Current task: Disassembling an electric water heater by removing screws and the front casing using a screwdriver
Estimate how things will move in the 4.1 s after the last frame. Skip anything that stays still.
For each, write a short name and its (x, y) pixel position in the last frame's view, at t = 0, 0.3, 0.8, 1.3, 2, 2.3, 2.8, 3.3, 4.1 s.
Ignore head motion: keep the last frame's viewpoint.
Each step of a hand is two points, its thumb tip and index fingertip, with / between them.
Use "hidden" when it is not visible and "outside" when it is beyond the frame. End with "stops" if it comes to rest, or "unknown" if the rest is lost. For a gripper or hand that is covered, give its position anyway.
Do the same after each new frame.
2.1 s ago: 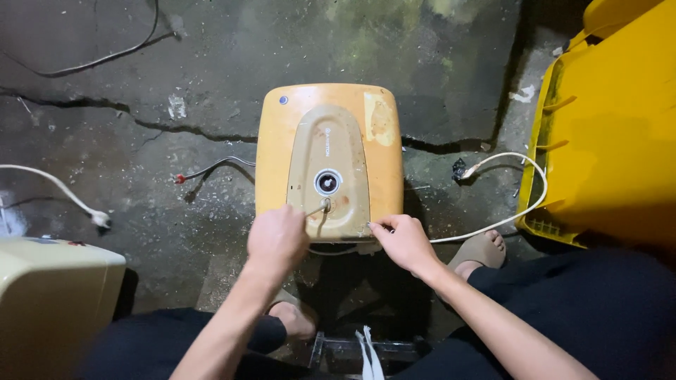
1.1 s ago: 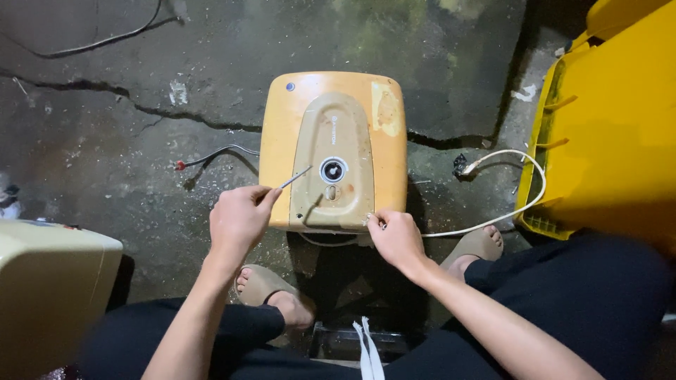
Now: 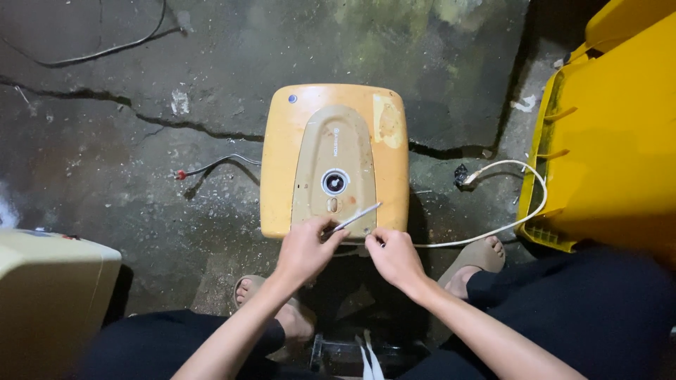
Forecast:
metal screwdriver shaft: (353, 218) (380, 221) (352, 185) (336, 184) (347, 203) (348, 223) (357, 221) (349, 233) (361, 219)
screwdriver with gray and black handle: (381, 242) (385, 257) (387, 247) (380, 245) (422, 269) stops
left hand: (342, 233)/(341, 231) (369, 237)/(362, 241) (351, 204)/(347, 213) (335, 200)/(331, 211) (333, 221)/(330, 219) (329, 237)/(333, 229) (339, 240)/(350, 227) (329, 242)/(342, 242) (334, 235)/(346, 229)

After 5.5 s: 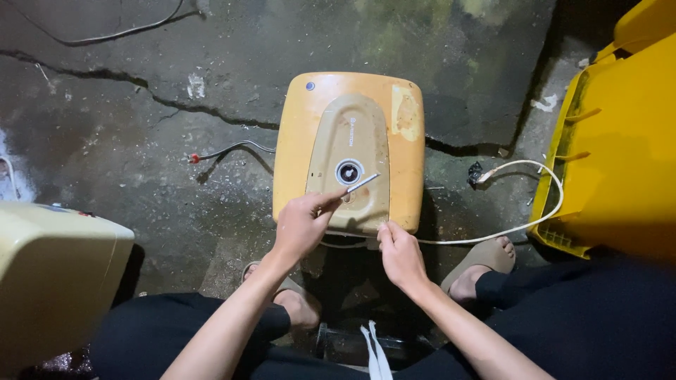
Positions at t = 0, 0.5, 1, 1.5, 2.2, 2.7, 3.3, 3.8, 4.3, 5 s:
metal screwdriver shaft: (356, 187) (352, 181) (351, 180) (348, 190) (364, 262) (361, 263) (362, 251) (363, 250) (373, 242) (364, 244)
screwdriver with gray and black handle: hidden (406, 279) (400, 270) (461, 267) (466, 270) (462, 275) stops
left hand: (338, 204)/(345, 195) (334, 200)/(341, 190) (334, 199)/(339, 186) (332, 207)/(333, 206) (351, 286)/(357, 270) (353, 290)/(358, 276) (350, 273)/(365, 265) (356, 280)/(369, 272) (363, 260)/(377, 257) (353, 263)/(367, 259)
right hand: (383, 229)/(379, 243) (383, 224)/(379, 238) (385, 221)/(381, 234) (439, 211)/(437, 222) (462, 212)/(457, 225) (455, 221)/(448, 235) (452, 221)/(445, 235) (448, 222)/(442, 238) (452, 219)/(445, 232) (449, 217)/(443, 230)

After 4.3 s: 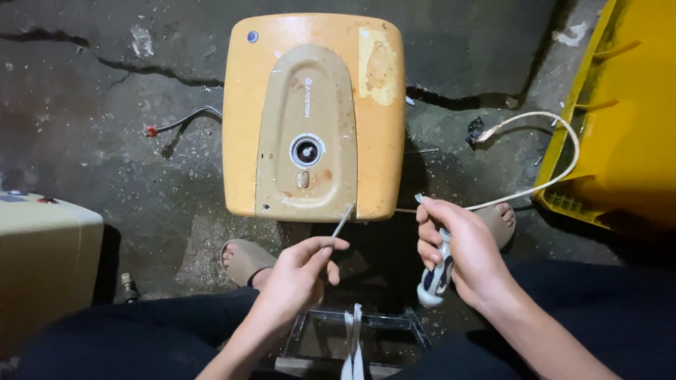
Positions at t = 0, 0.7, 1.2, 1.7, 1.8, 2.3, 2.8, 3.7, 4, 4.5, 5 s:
beige water heater front cover: (306, 135) (306, 135) (306, 135) (306, 135) (306, 135) (306, 135) (306, 135) (306, 135) (311, 142) (308, 139) (275, 166)
metal screwdriver shaft: (339, 228) (330, 231) (371, 238) (392, 243) (391, 241) (384, 235) (379, 236) (395, 225) (399, 210) (409, 206) (415, 205)
screwdriver with gray and black handle: (436, 270) (436, 269) (420, 283) (415, 264) (414, 262) (409, 254) (406, 256) (419, 249) (424, 236) (433, 231) (438, 236)
left hand: (326, 251)/(345, 245) (315, 254)/(334, 248) (360, 268)/(358, 261) (323, 239)/(330, 232) (288, 227)/(293, 227) (274, 213)/(280, 217) (270, 217)/(282, 211) (327, 84)/(298, 44) (335, 50)/(314, 49) (331, 12)/(313, 28) outside
right hand: (432, 202)/(423, 219) (428, 199)/(420, 217) (401, 215)/(390, 228) (409, 201)/(401, 214) (407, 195)/(400, 206) (402, 187)/(394, 199) (393, 188)/(387, 200) (413, 181)/(403, 194) (419, 167)/(409, 181) (433, 162)/(423, 173) (440, 162)/(428, 175)

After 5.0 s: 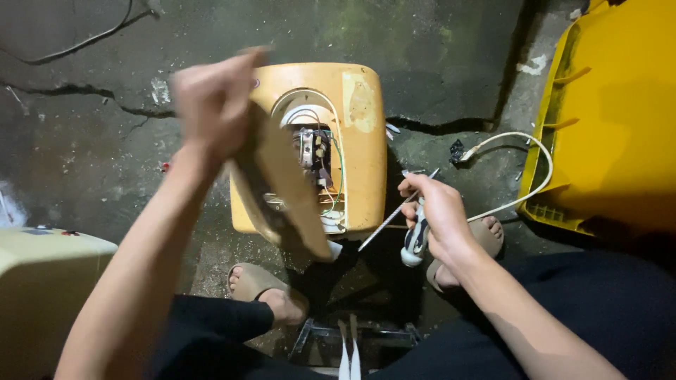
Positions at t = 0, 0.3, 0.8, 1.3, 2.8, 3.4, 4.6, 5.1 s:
beige water heater front cover: (277, 182) (213, 196) (303, 209) (312, 192) (315, 198) (360, 236) (248, 126) (356, 208)
metal screwdriver shaft: (395, 213) (395, 219) (401, 219) (384, 227) (375, 255) (406, 244) (416, 205) hidden
screwdriver with gray and black handle: (416, 237) (417, 240) (420, 242) (405, 251) (406, 268) (438, 258) (454, 226) (452, 214)
left hand: (251, 62)/(267, 58) (15, 179)/(87, 167) (283, 297)/(275, 284) (314, 245)/(312, 239) (278, 216)/(264, 216) (341, 267)/(334, 256) (220, 180)/(217, 177) (299, 231)/(305, 227)
right hand: (413, 176)/(404, 188) (409, 185)/(402, 194) (414, 186)/(405, 197) (384, 191)/(384, 205) (361, 207)/(363, 228) (407, 194)/(397, 212) (424, 151)/(419, 164) (435, 140)/(431, 160)

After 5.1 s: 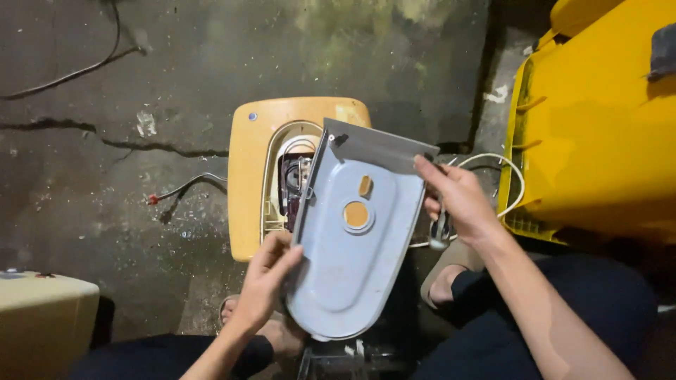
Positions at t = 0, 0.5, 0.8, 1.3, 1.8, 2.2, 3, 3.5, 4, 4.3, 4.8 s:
beige water heater front cover: (355, 227) (374, 227) (365, 243) (355, 249) (345, 238) (344, 224) (336, 229) (355, 229) (407, 153) (353, 233) (348, 225)
screwdriver with gray and black handle: (440, 229) (452, 218) (443, 204) (430, 214) (424, 215) (415, 213) (395, 229) (429, 232) (492, 212) (414, 246) (417, 251)
left hand: (299, 252)/(303, 248) (321, 251)/(311, 232) (313, 205)/(302, 183) (300, 189)/(304, 181) (287, 189)/(293, 179) (306, 194)/(295, 175) (359, 223)/(352, 220) (321, 228)/(327, 229) (276, 209)/(299, 217) (278, 220)/(293, 215) (286, 238)/(294, 218)
right hand: (421, 163)/(418, 181) (440, 170)/(428, 167) (410, 189)/(409, 190) (403, 198)/(399, 200) (384, 215)/(387, 189) (388, 206)/(383, 187) (369, 223)/(364, 202) (402, 218)/(394, 199) (458, 179)/(460, 175) (359, 274)/(343, 268) (359, 294)/(352, 265)

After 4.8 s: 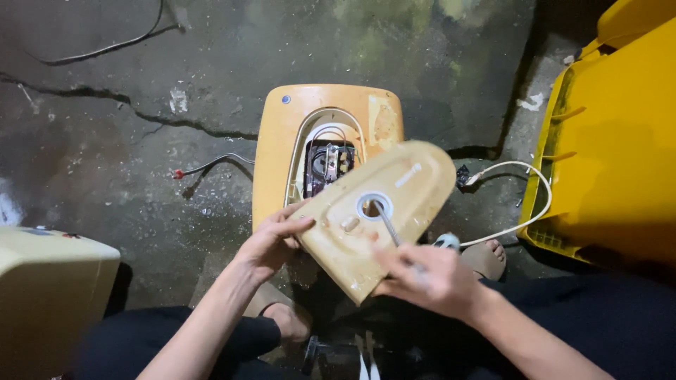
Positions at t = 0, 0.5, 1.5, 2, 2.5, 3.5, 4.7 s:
beige water heater front cover: (374, 214) (324, 177) (327, 178) (328, 175) (327, 170) (326, 174) (325, 176)
metal screwdriver shaft: hidden (461, 192) (438, 199) (414, 221) (405, 222) (386, 281) (375, 252)
screwdriver with gray and black handle: (445, 246) (480, 235) (459, 238) (435, 259) (427, 259) (427, 289) (413, 288)
left hand: (309, 222)/(317, 203) (293, 233)/(283, 212) (290, 220)/(283, 214) (294, 222)/(270, 206) (291, 214)/(275, 199) (309, 229)/(309, 245) (382, 274)/(386, 296)
right hand: (380, 284)/(377, 254) (515, 166)/(497, 149) (468, 158)/(453, 164) (412, 195)/(406, 196) (402, 195)/(398, 199) (385, 235)/(377, 231) (374, 237)/(365, 242)

